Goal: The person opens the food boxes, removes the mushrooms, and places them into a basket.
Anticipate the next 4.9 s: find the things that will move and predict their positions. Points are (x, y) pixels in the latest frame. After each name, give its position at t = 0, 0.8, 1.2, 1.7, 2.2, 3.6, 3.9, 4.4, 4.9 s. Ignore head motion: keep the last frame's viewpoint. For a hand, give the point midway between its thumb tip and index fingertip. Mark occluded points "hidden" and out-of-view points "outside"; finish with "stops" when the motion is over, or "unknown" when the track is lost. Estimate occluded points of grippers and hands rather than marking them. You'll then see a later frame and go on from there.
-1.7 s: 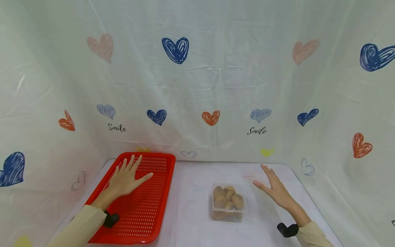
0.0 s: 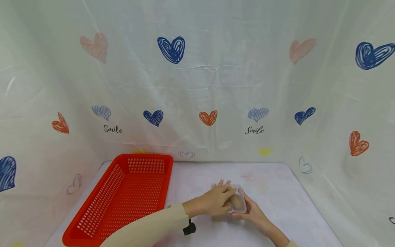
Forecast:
clear plastic hinged box lid: (231, 198) (229, 198) (229, 198) (228, 198) (228, 198) (228, 198) (228, 193) (227, 181) (225, 172)
left hand: (233, 200) (234, 208) (236, 207) (237, 208) (237, 208) (237, 209) (234, 202) (231, 180) (217, 161)

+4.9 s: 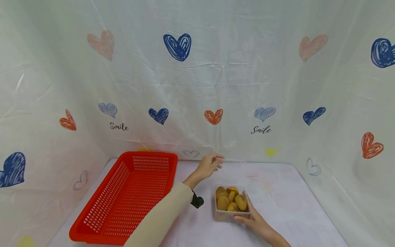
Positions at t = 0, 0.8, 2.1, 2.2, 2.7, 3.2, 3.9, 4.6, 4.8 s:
left hand: (222, 160) (213, 165) (221, 166) (224, 171) (229, 198) (227, 205) stops

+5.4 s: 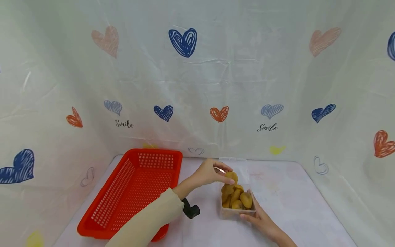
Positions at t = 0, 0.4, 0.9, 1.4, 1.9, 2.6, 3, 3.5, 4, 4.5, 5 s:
yellow-brown mushroom: (230, 180) (218, 167) (195, 159) (170, 160) (160, 171) (161, 174) (165, 178) stops
left hand: (231, 178) (218, 163) (194, 154) (167, 155) (159, 167) (160, 170) (161, 168) (168, 159) (189, 157) (212, 167) (228, 184)

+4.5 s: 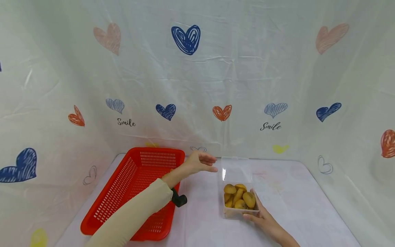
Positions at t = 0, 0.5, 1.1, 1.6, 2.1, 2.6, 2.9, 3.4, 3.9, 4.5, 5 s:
yellow-brown mushroom: (229, 191) (229, 191) (230, 191) (230, 191) (230, 193) (231, 194) (230, 195) (232, 190) (223, 174) (194, 164) (171, 161)
left hand: (215, 166) (231, 183) (232, 190) (232, 194) (234, 197) (234, 198) (234, 199) (235, 189) (223, 172) (193, 159) (168, 156)

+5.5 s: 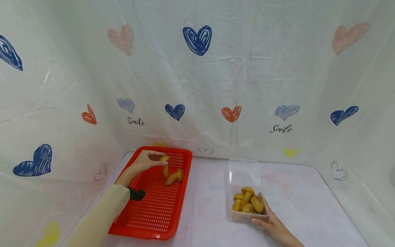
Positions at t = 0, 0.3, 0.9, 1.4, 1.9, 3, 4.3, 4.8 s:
yellow-brown mushroom: (165, 165) (163, 167) (166, 171) stops
left hand: (163, 160) (162, 162) (166, 167) (169, 167) (172, 164) (214, 163) (251, 190) (250, 193)

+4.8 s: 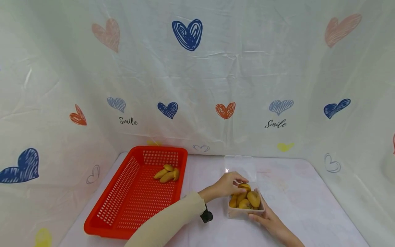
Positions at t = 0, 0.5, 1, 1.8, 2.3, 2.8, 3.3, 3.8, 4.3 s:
yellow-brown mushroom: (243, 193) (242, 193) (242, 193) (242, 194) (242, 193) (242, 188) (236, 174) (218, 166) (194, 160)
left hand: (247, 189) (247, 190) (248, 193) (247, 191) (247, 189) (246, 180) (237, 166) (217, 156) (191, 150)

